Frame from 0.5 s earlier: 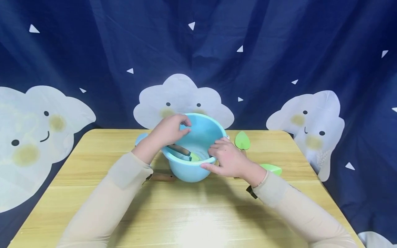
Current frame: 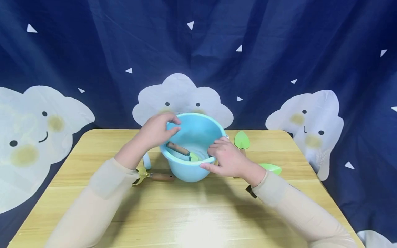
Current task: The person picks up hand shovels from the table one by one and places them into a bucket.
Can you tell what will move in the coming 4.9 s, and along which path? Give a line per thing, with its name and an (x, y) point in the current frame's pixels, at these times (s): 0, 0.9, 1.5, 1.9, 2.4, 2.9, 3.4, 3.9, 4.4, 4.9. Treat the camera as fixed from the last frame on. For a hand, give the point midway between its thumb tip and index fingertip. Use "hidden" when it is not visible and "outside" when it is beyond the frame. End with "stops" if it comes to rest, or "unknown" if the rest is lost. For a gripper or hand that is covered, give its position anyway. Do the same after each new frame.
yellow shovel with wooden handle: (149, 176) (149, 176) (149, 176) (149, 176) (149, 176) (149, 176) (166, 178) (166, 177) stops
left hand: (178, 126) (148, 132) (148, 149) (154, 161) (160, 169) (162, 172) (167, 176) (165, 180) stops

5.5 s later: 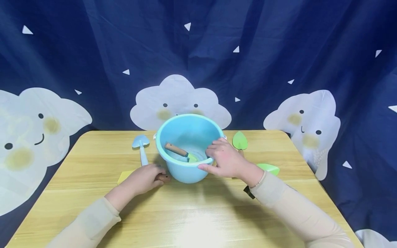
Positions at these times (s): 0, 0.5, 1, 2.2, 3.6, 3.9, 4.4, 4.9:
yellow shovel with wooden handle: (161, 177) (154, 174) (151, 170) (142, 166) (152, 162) (154, 156) (150, 150) (142, 145)
left hand: (162, 184) (156, 178) (156, 174) (152, 164) (148, 155) (146, 148) (143, 141) (138, 130)

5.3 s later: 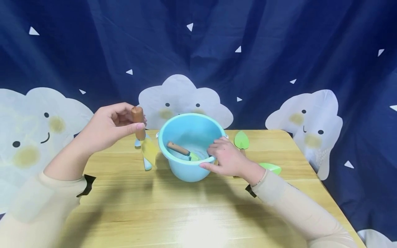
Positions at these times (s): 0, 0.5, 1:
left hand: (140, 122) (140, 113) unknown

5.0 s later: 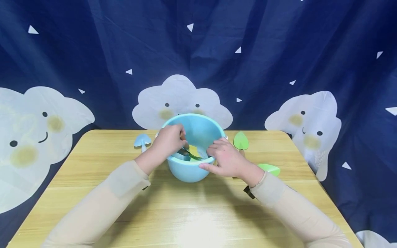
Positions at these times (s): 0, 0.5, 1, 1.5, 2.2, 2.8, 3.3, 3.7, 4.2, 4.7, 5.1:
left hand: (184, 141) (184, 144) (186, 146) (186, 146) (188, 148) (189, 149) (189, 149) (189, 145) (191, 137) (192, 131) (186, 129)

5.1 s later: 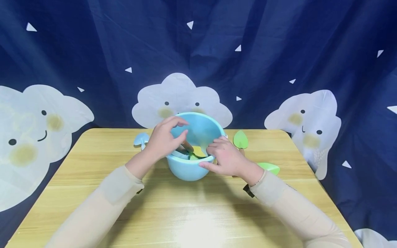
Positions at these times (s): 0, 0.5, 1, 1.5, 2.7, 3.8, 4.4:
left hand: (186, 128) (170, 124) (155, 126) (147, 133) (147, 150) (145, 161) (144, 163)

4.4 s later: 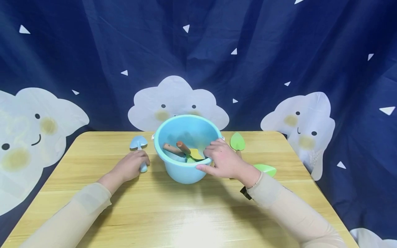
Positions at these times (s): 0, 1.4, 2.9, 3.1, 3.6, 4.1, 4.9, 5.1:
light blue plastic shovel: (140, 151) (139, 154) (142, 164) (140, 163) (144, 161) (144, 160) (146, 164) (145, 164)
left hand: (141, 166) (142, 170) (145, 165) (146, 164) (146, 161) (144, 159) (144, 155) (143, 155)

